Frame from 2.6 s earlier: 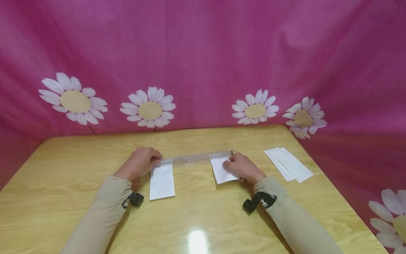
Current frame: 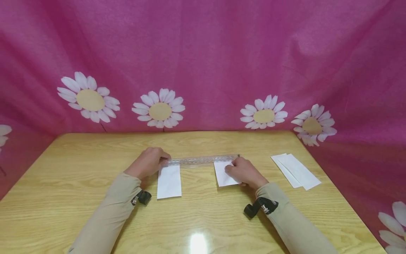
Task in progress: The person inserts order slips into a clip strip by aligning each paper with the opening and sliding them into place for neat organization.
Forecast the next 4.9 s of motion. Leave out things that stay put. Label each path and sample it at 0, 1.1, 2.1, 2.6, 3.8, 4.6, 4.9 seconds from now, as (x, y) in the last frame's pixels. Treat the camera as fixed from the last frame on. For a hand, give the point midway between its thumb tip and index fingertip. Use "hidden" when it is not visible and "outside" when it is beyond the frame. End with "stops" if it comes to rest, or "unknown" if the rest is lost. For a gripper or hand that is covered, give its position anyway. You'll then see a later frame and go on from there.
white paper order slip: (227, 173) (223, 172) (220, 173) (219, 173) (216, 173) stops
right hand: (232, 169) (227, 168) (225, 169) (224, 169) (222, 169) (219, 169) (219, 170)

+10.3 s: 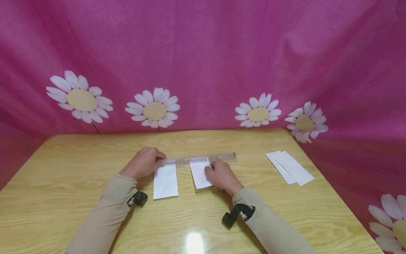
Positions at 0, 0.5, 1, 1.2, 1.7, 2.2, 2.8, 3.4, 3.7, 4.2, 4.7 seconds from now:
white paper order slip: (202, 174) (201, 174) (198, 174) (197, 174) (195, 174) (194, 175) (192, 175) (189, 175) stops
right hand: (210, 170) (209, 171) (206, 171) (206, 170) (204, 170) (203, 170) (201, 171) (198, 171) stops

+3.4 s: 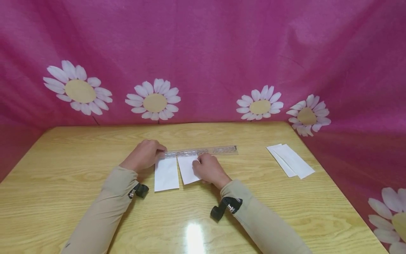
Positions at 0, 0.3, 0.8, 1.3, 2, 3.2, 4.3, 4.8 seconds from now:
left hand: (171, 152) (171, 152) (171, 152) (171, 152) (171, 152) (148, 130) (109, 143) (132, 144)
right hand: (199, 164) (198, 164) (197, 164) (197, 164) (198, 168) (253, 140) (271, 129) (268, 138)

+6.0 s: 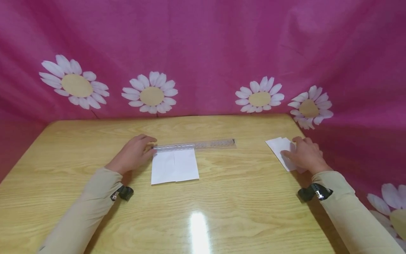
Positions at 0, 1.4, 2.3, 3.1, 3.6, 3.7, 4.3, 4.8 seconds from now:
white paper order slip: (293, 154) (283, 157) (277, 147) (263, 146) (248, 143) stops
right hand: (287, 146) (284, 148) (278, 138) (267, 136) (253, 134) stops

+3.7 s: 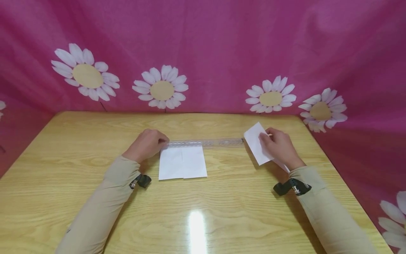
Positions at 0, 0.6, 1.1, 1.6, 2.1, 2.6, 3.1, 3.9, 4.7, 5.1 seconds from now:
white paper order slip: (259, 144) (256, 144) (258, 144) (261, 147) (261, 149) (260, 151) (258, 150) (255, 151) (253, 152) (250, 154)
right hand: (261, 135) (259, 136) (262, 137) (262, 140) (262, 142) (261, 144) (258, 144) (254, 146) (252, 148) (249, 147)

